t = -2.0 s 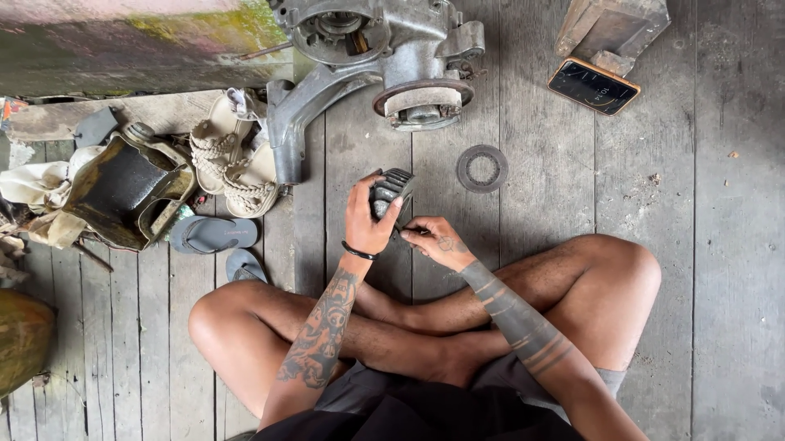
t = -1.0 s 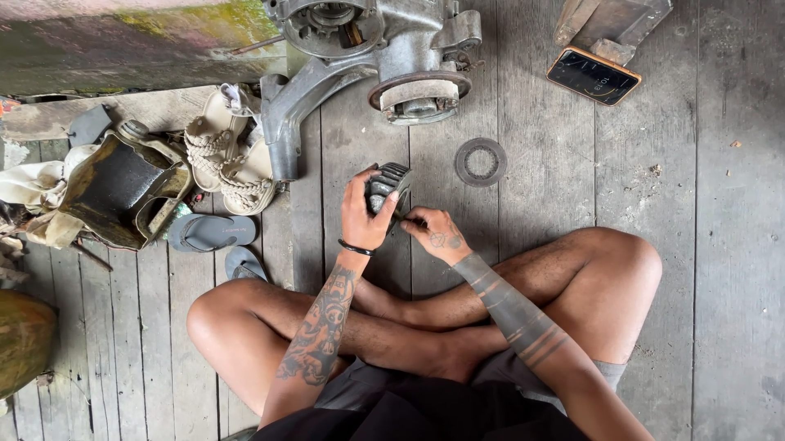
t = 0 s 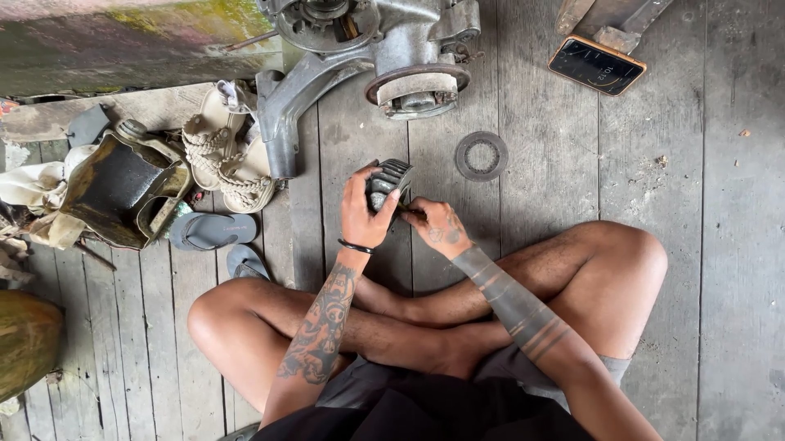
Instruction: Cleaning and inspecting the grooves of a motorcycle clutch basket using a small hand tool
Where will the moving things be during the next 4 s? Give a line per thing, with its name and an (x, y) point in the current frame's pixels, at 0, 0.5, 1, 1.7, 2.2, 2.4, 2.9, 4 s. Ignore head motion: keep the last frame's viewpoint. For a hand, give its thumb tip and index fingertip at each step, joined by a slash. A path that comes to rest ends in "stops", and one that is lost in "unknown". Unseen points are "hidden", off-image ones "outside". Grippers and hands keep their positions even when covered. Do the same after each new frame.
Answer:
right hand: (407, 215)/(409, 215) (399, 227)/(400, 229) (402, 219)/(403, 219) (404, 218)/(404, 217) (400, 226)/(398, 231) (409, 210)/(411, 214) (401, 226)/(400, 234) (407, 209)/(411, 215)

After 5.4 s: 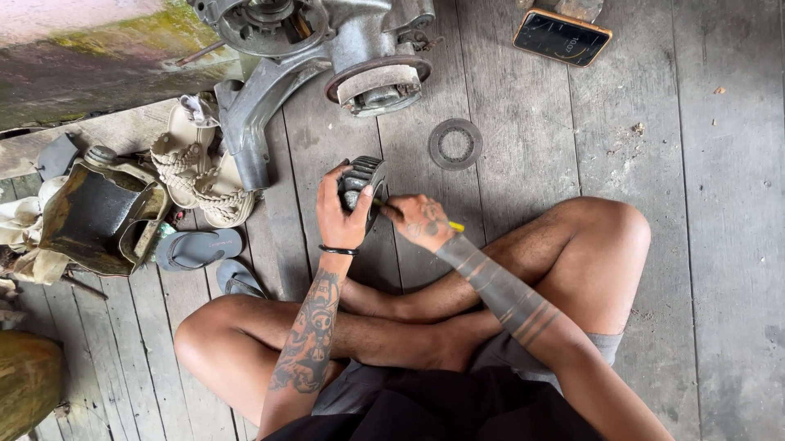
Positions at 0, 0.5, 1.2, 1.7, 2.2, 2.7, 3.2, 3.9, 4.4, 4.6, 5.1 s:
round metal clutch basket: (362, 189) (361, 189) (359, 188) (361, 187) (359, 186) (343, 212) (322, 247) (322, 252) (322, 252) (322, 252) (329, 225)
small yellow-handled brush: (420, 214) (400, 227) (400, 225) (400, 225) (396, 223) (433, 213) (459, 224) (627, 212) (628, 246) (494, 211) (421, 196)
left hand: (370, 188)/(351, 171) (366, 190)/(349, 172) (366, 189)/(348, 171) (370, 190)/(351, 171) (367, 190)/(348, 170) (331, 184)/(324, 172) (301, 213)/(301, 206) (328, 230)/(314, 214) (326, 200)/(309, 190) (333, 198)/(323, 186) (353, 191)/(351, 185)
right hand: (384, 208)/(389, 218) (381, 222)/(387, 235) (382, 220)/(391, 233) (378, 219)/(389, 234) (380, 220)/(389, 232) (415, 187)/(413, 195) (443, 199)/(441, 198) (637, 180)/(630, 154) (619, 204)/(633, 189) (473, 210)/(476, 196) (406, 198)/(404, 191)

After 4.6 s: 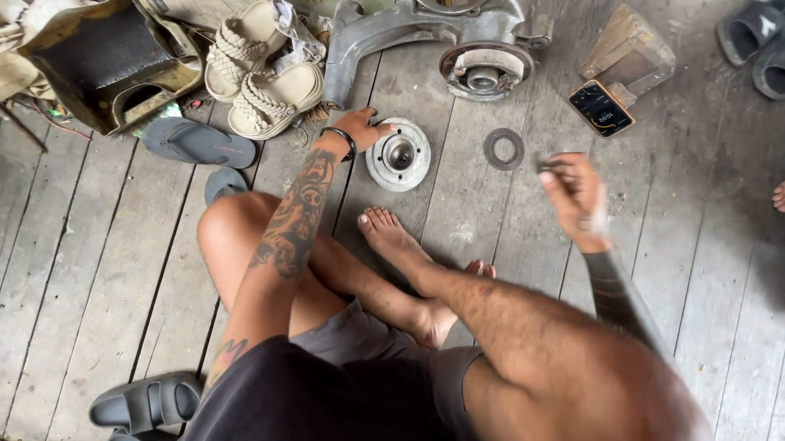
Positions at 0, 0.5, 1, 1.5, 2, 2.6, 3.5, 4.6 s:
round metal clutch basket: (399, 154) (415, 133) (446, 86) (447, 90) (446, 91) (441, 93) (439, 90) (455, 96)
small yellow-handled brush: (562, 178) (483, 153) (480, 170) (466, 173) (465, 169) (465, 169) (466, 171) (463, 177)
left hand: (391, 124)/(371, 113) (418, 125)/(406, 122) (431, 137)/(421, 101) (440, 122)/(432, 97) (439, 121)/(425, 99) (433, 115)/(419, 101) (430, 114)/(415, 100) (436, 117)/(422, 103)
right hand: (545, 171)/(551, 161) (468, 149)/(466, 143) (468, 166)/(468, 156) (457, 166)/(452, 155) (453, 158)/(448, 155) (457, 161)/(447, 157) (456, 162)/(451, 160) (398, 206)/(396, 208)

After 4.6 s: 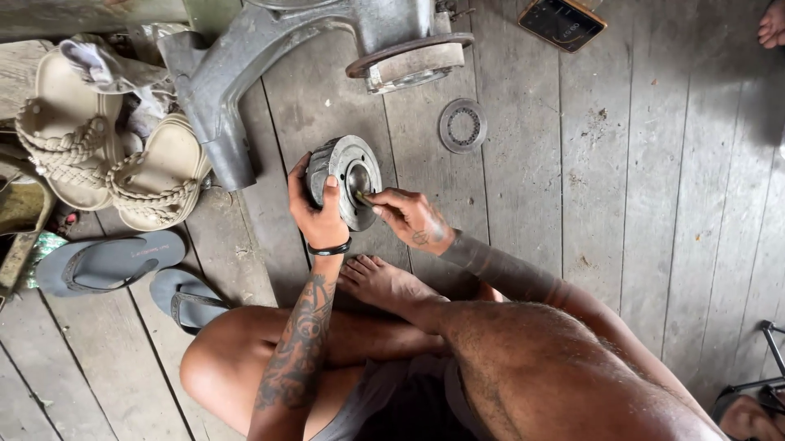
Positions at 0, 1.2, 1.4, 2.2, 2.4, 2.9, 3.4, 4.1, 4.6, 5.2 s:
round metal clutch basket: (346, 181) (340, 189) (339, 189) (341, 193) (340, 192) (344, 193) (337, 195) stops
small yellow-handled brush: (395, 209) (399, 205) (395, 216) (393, 213) (389, 218) (398, 218) (392, 198) (384, 212) (380, 219) (385, 219)
left hand: (336, 176)/(311, 157) (328, 181)/(307, 163) (321, 180)/(304, 162) (323, 183)/(305, 164) (324, 181)/(306, 163) (325, 180)/(311, 164) (312, 182)/(299, 168) stops
right hand: (343, 278)/(342, 279) (383, 199)/(374, 200) (376, 212)/(370, 214) (376, 211)/(367, 209) (371, 216)/(360, 212) (369, 209)/(365, 206) (378, 191)/(369, 186) (369, 215)/(363, 207) (362, 219)/(352, 214) (368, 218)/(362, 214)

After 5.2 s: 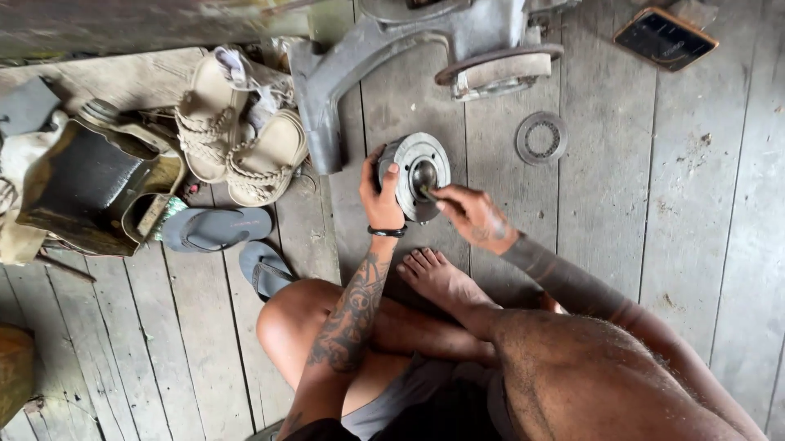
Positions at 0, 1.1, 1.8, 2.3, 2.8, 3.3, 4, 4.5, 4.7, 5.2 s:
small yellow-handled brush: (456, 206) (465, 206) (471, 202) (466, 210) (479, 208) (471, 193) (488, 181) (495, 168) (476, 193) (478, 194)
left hand: (396, 162)/(384, 147) (409, 161)/(395, 140) (409, 162)/(398, 144) (409, 155)/(400, 136) (410, 153)/(399, 135) (402, 156)/(394, 142) (407, 154)/(395, 136) (426, 159)/(407, 134) stops
right hand: (440, 202)/(435, 197) (446, 203)/(440, 197) (460, 195)/(451, 194) (451, 203)/(443, 200) (450, 196)/(444, 193) (452, 189)/(451, 177) (458, 183)/(451, 177) (462, 167)/(455, 169) (455, 195)/(443, 194) (457, 196)/(446, 191)

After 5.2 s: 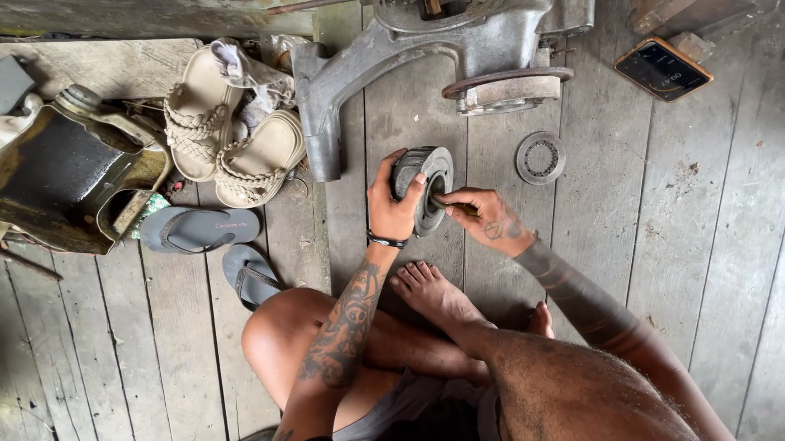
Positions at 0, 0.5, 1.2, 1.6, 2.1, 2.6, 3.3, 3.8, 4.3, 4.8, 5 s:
small yellow-handled brush: (470, 209) (470, 207) (477, 200) (481, 190) (477, 216) (478, 206) (471, 216) (473, 226) (488, 192) (487, 181) (487, 198)
left hand: (424, 176)/(407, 150) (421, 174)/(405, 149) (416, 171)/(403, 148) (412, 170)/(399, 149) (418, 171)/(402, 146) (426, 173)/(411, 146) (414, 171)/(400, 153) (408, 172)/(395, 155) (401, 164)/(391, 148) (415, 161)/(400, 145) (416, 161)/(400, 145)
right hand: (449, 211)/(439, 205) (451, 205)/(438, 203) (452, 197)/(439, 196) (452, 182)/(441, 179) (452, 209)/(439, 203) (465, 194)/(452, 178) (459, 204)/(448, 185) (443, 220)/(427, 206) (468, 192)/(450, 187) (459, 178)/(439, 178) (461, 193)/(449, 194)

